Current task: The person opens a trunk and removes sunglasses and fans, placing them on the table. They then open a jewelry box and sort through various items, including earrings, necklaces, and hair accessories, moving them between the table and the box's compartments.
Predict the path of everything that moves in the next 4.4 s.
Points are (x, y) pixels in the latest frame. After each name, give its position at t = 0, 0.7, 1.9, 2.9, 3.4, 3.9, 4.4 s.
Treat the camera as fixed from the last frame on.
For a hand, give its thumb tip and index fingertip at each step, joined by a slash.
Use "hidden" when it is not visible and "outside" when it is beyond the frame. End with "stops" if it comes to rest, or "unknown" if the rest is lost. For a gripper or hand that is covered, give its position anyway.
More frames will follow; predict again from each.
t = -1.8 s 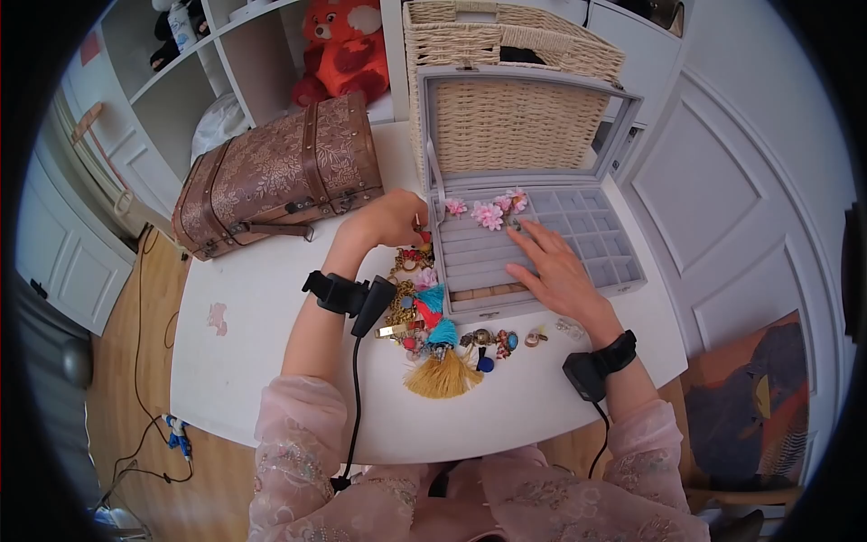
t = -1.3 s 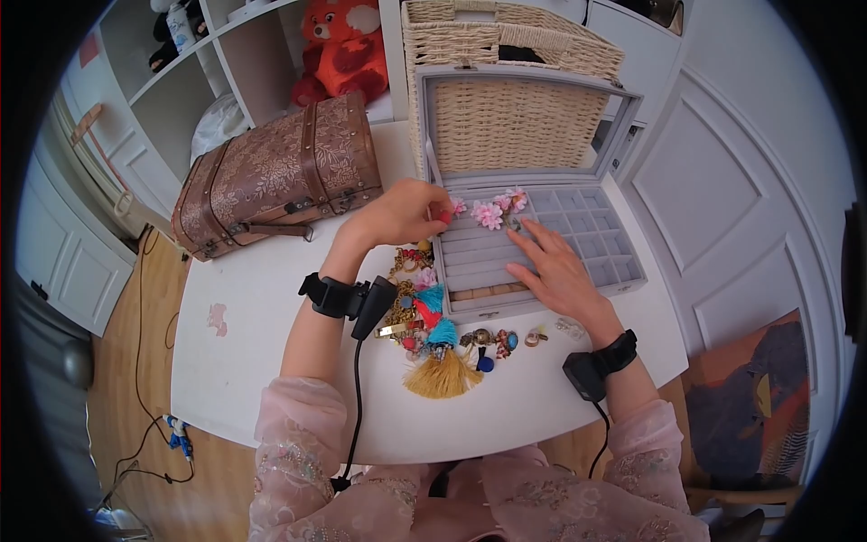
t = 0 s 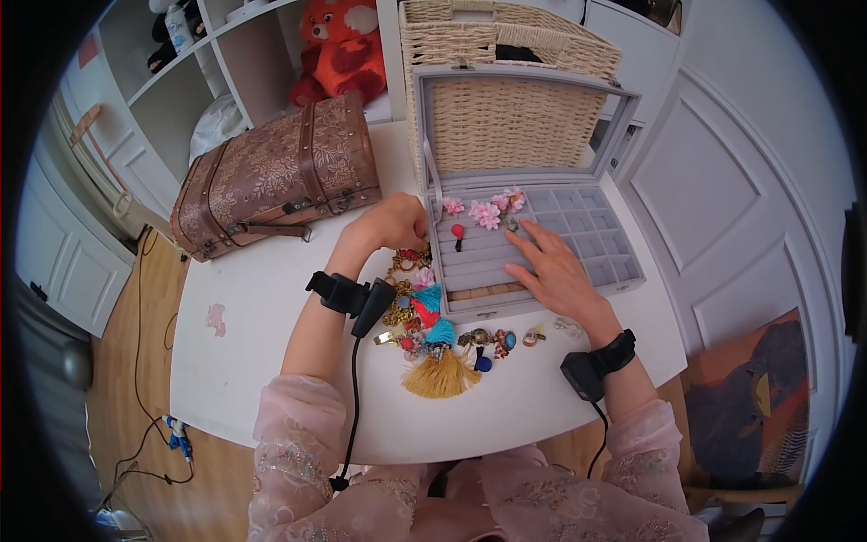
yellow pom-pom earring with black tassel: hidden (442, 235) (475, 238) stops
round bronze earring: hidden hidden (412, 239) (459, 224) (486, 239) (488, 238) (499, 239)
left hand: (414, 246)/(412, 237) (438, 238)/(433, 230) (424, 224)/(424, 219) (459, 233)/(452, 218) (481, 250)/(484, 234) (481, 248)/(485, 232) (467, 238)/(476, 218)
right hand: (511, 268)/(514, 235) (511, 268)/(514, 235) (511, 268)/(514, 235) (505, 270)/(499, 234) (498, 284)/(491, 254) (496, 287)/(494, 247) (507, 273)/(511, 240)

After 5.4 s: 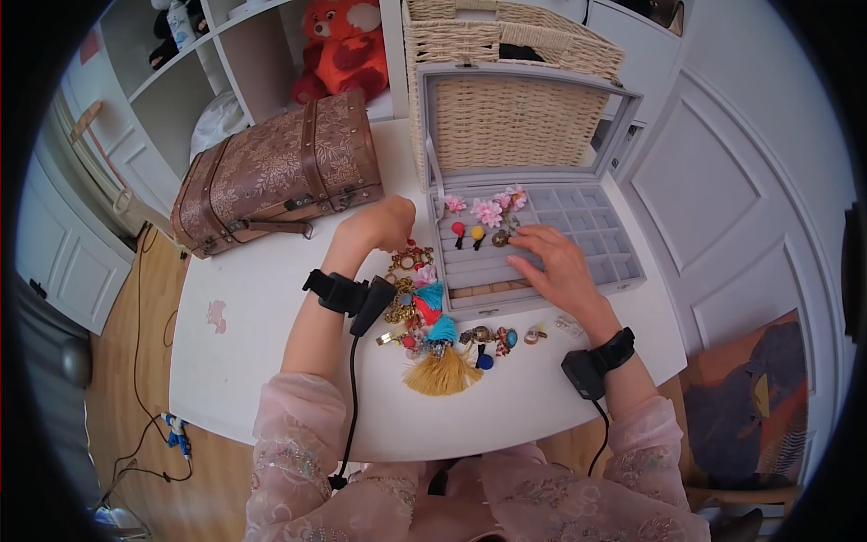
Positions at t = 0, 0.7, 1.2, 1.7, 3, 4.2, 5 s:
red bead drop earring: (409, 243) (478, 239) (527, 225) stops
gold chain bracelet: (412, 259) (412, 259) (412, 259) (412, 259) (416, 248) (514, 262) (507, 235)
left hand: (393, 242)/(397, 238) (461, 236)/(464, 226) (458, 241)/(461, 231) (408, 251)/(409, 232) (444, 212)/(442, 208) (517, 250)/(520, 235) (505, 210)/(506, 199)

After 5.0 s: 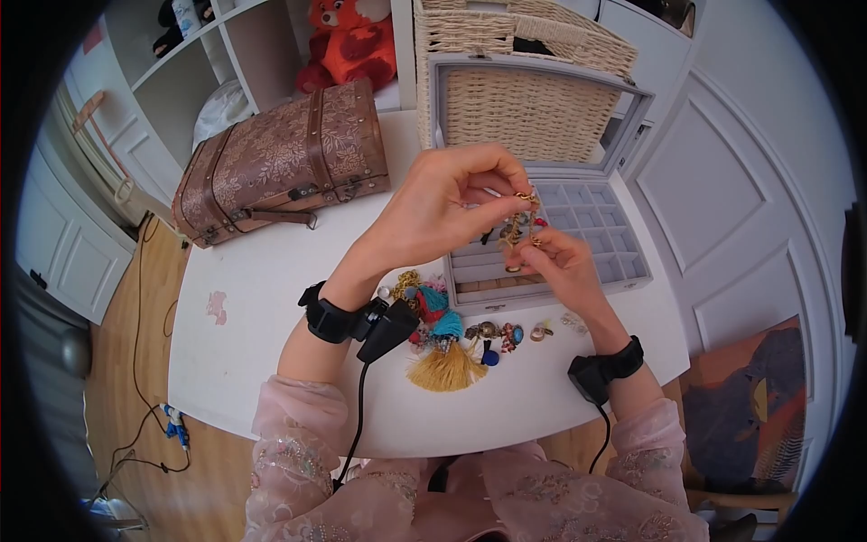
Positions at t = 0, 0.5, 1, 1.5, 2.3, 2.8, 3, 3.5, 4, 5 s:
gold chain bracelet: (519, 230) (515, 235) (492, 254) stops
turquoise tassel earring with red accents: (433, 301) (433, 301) (433, 301) (433, 301) (433, 301) (439, 307) (439, 283) (502, 285) (522, 283) (535, 236)
left hand: (518, 204)/(519, 193) (499, 220)/(498, 209) (466, 230)/(467, 224) (410, 264)/(407, 256) (415, 297)/(415, 282) (412, 299)/(418, 286) (408, 284)/(411, 272) (473, 281)/(478, 267) (481, 280)/(488, 262) (445, 280)/(440, 270)
right hand: (522, 250)/(514, 246) (533, 242)/(523, 232) (526, 248)/(523, 237) (525, 245)/(526, 237) (529, 244)/(530, 236) (520, 252)/(519, 245) (519, 252)/(517, 246) (500, 294)/(492, 265) (516, 275)/(509, 262) (550, 242)/(546, 226)

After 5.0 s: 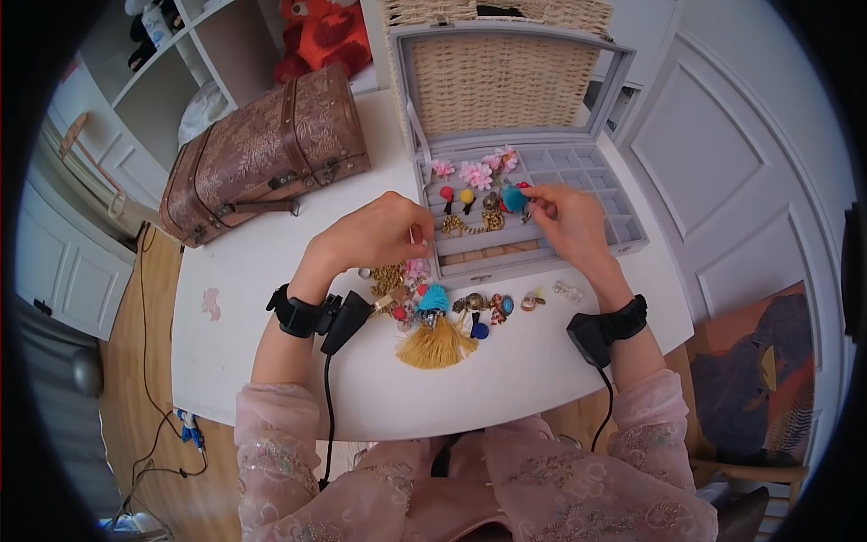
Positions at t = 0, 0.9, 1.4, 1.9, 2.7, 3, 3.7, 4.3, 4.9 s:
turquoise tassel earring with red accents: (515, 201) (554, 179) (544, 183) (535, 182) (530, 179) (552, 173) (552, 175) stops
turquoise tassel earring with beads: (432, 298) (432, 298) (432, 298) (432, 298) (432, 298) (432, 298) (432, 298) (432, 299) (448, 266)
left hand: (425, 253)/(420, 243) (425, 258)/(420, 247) (424, 260)/(421, 246) (424, 261)/(420, 246) (425, 263)/(421, 246) (424, 263)/(420, 247) (424, 264)/(420, 246) (428, 293)/(419, 278) (439, 269)/(422, 265)
right hand: (535, 207)/(530, 191) (573, 171)/(574, 159) (566, 186)/(565, 173) (554, 193)/(552, 171) (549, 193)/(546, 177) (550, 198)/(552, 191) (559, 185)/(559, 177) (547, 200)/(551, 177) (543, 186)/(543, 180)

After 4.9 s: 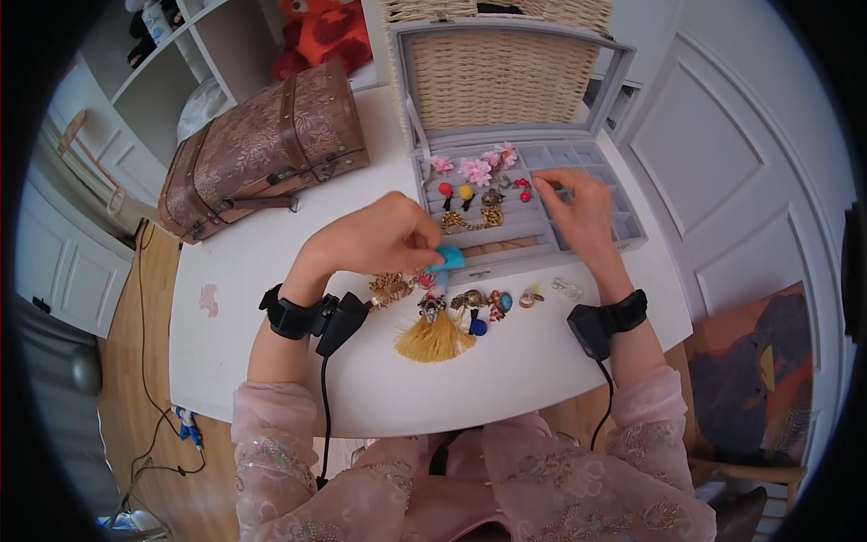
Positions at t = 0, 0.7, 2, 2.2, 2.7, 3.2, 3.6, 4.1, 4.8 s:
turquoise tassel earring with beads: (446, 262) (475, 222) (538, 201) (539, 197) (539, 198) (535, 192) stops
left hand: (437, 264)/(420, 260) (471, 225)/(475, 221) (446, 208)/(448, 209) (449, 209)/(448, 213) (448, 211)/(445, 217) (450, 216)/(447, 218) (448, 216)/(445, 219) (450, 223)/(447, 223) (415, 311)/(430, 302)
right hand: (541, 182)/(542, 176) (488, 259)/(482, 229) (554, 202)/(558, 198) (551, 201)/(555, 196) (552, 211)/(548, 196) (551, 205)/(551, 196) (546, 201)/(550, 191) (551, 204)/(550, 196) (550, 195)/(547, 186)

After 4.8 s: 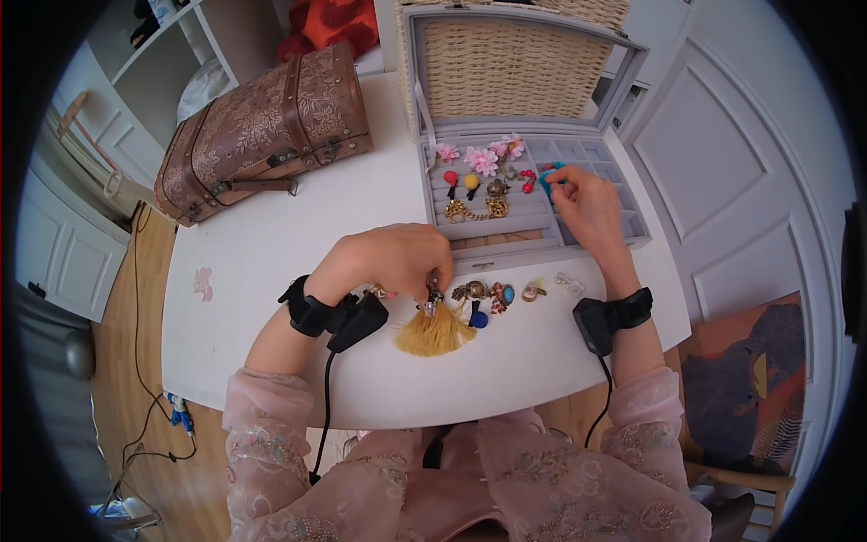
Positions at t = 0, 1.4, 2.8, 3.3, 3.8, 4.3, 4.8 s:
mustard yellow tassel earring: (433, 329) (490, 268) (582, 194) (587, 198) stops
left hand: (417, 301)/(431, 292) (479, 248)/(484, 234) (459, 223)/(460, 216) (456, 227)/(460, 220) (400, 238)/(401, 233) (394, 282)/(388, 261) (402, 266)/(398, 259)
right hand: (557, 189)/(554, 180) (502, 260)/(500, 244) (591, 190)/(600, 180) (600, 195)/(598, 186) (592, 192)/(595, 190) (585, 185)/(590, 186) (582, 183)/(588, 185)

